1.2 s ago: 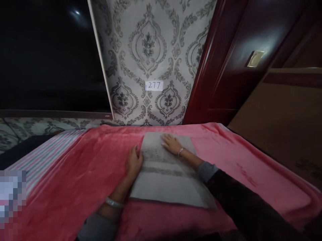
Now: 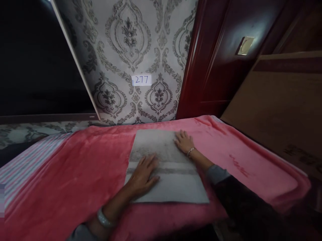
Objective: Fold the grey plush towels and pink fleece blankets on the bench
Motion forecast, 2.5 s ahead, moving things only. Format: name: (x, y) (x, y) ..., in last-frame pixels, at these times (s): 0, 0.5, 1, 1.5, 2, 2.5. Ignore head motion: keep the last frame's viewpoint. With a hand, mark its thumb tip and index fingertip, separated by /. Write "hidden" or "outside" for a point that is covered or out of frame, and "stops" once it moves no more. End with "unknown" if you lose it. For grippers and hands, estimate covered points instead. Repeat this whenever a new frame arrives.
left hand: (157, 177)/(160, 160) (153, 142)/(154, 136) (152, 134)/(151, 129) (157, 141)/(157, 134) (146, 157)/(144, 147) (135, 163)/(132, 153)
right hand: (173, 141)/(174, 135) (155, 176)/(149, 160) (156, 176)/(150, 159) (164, 174)/(160, 158) (191, 172)/(189, 160) (206, 183)/(201, 177)

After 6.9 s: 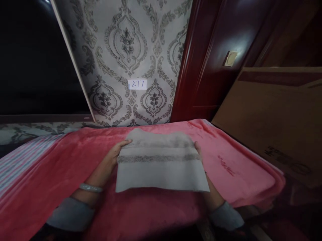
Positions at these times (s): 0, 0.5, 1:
grey plush towel: (161, 159) (176, 175) (180, 169)
left hand: (133, 140)/(138, 139) (147, 160)/(151, 155) (151, 154)/(155, 150)
right hand: (193, 144)/(186, 149) (214, 166)/(203, 167) (224, 160)/(208, 162)

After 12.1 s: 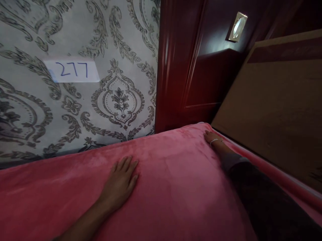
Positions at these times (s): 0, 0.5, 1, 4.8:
pink fleece blanket: (136, 194) (144, 213) outside hidden
left hand: (137, 174)/(138, 162) (137, 172)/(137, 160) outside/(123, 224) unknown

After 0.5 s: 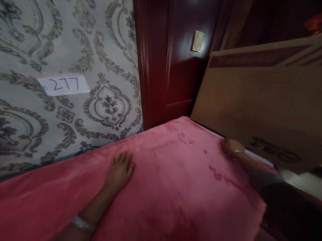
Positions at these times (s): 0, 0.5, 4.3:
pink fleece blanket: (141, 191) (142, 215) hidden
left hand: (132, 164)/(131, 155) (121, 227)/(126, 200) unknown
right hand: (222, 142)/(222, 145) (244, 152)/(242, 151) (192, 228)/(192, 224)

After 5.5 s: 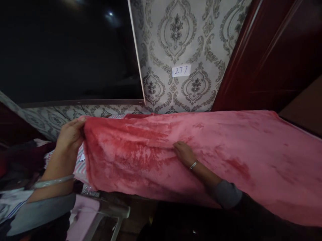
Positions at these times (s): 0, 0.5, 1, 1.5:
pink fleece blanket: (194, 155) (190, 158) (189, 156) (199, 163)
left hand: (91, 121)/(87, 121) (104, 131)/(105, 123) (76, 114)/(75, 111) (103, 110)/(102, 112)
right hand: (176, 146)/(174, 150) (193, 133)/(192, 138) (219, 111)/(216, 117) (195, 124)/(195, 129)

